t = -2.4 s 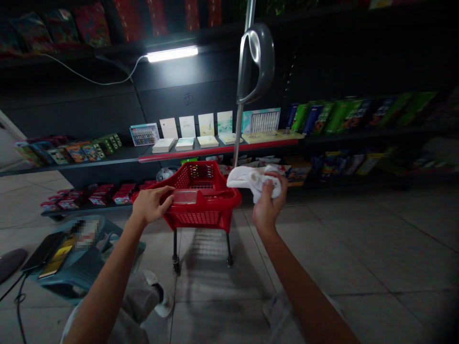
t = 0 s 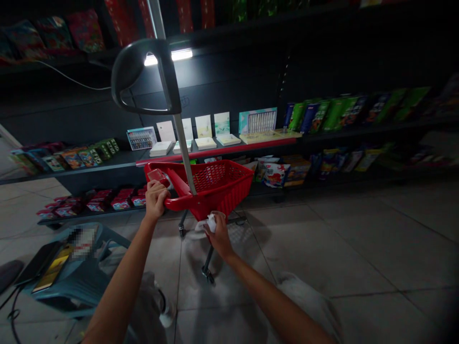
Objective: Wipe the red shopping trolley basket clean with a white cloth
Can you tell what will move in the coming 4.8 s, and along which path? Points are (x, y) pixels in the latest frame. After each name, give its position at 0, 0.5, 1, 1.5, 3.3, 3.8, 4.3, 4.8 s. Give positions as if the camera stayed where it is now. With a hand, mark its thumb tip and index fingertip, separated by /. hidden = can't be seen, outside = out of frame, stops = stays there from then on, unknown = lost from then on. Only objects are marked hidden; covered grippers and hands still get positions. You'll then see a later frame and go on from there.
red shopping trolley: (209, 191) (210, 191) (210, 190) (213, 192) hidden (200, 202) stops
white cloth: (207, 225) (214, 237) (218, 213) (205, 201) (236, 196) (236, 195) (235, 195) (252, 189)
right hand: (205, 222)/(210, 214) (218, 226)/(213, 230) (209, 217)/(215, 205) (211, 213)/(204, 196) (236, 204)/(236, 192) (240, 205)/(235, 192) (241, 206)/(235, 193) (252, 199)/(250, 188)

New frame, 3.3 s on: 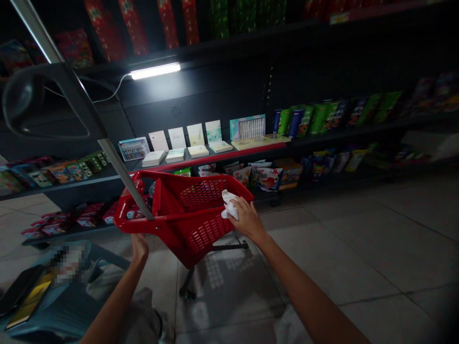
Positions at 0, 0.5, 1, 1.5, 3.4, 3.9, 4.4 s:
white cloth: (229, 205) (230, 204) (229, 204) (245, 197) (250, 204) (211, 224) hidden
right hand: (230, 214)/(230, 201) (234, 215)/(228, 201) (235, 215)/(228, 202) (246, 207)/(243, 196) (241, 204)/(251, 199) (205, 225)/(208, 220) unknown

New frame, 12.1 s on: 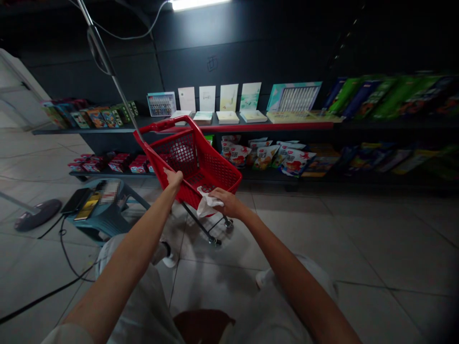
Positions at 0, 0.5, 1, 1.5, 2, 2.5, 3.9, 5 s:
red shopping trolley: (195, 169) (194, 175) (201, 171) (210, 176) (215, 177) (214, 176) (215, 180) (216, 185)
white cloth: (208, 202) (222, 196) (226, 198) (216, 211) (218, 216) (218, 213) (224, 219) (200, 143)
right hand: (212, 206)/(206, 199) (226, 199)/(221, 194) (231, 198)/(225, 192) (216, 215)/(217, 204) (219, 218)/(216, 210) (219, 216)/(217, 209) (224, 218)/(224, 216) (196, 149)/(198, 140)

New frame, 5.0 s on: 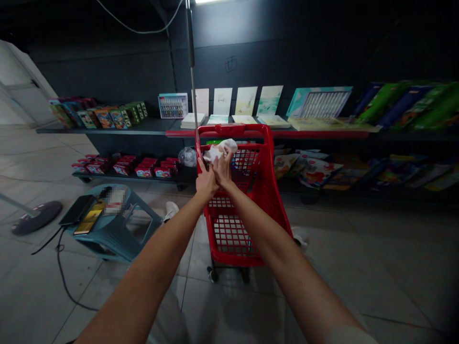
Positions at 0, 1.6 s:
white cloth: (221, 150) (235, 196)
left hand: (216, 185)/(213, 164) (208, 178)/(207, 171)
right hand: (216, 157)/(219, 147) (236, 190)/(242, 190)

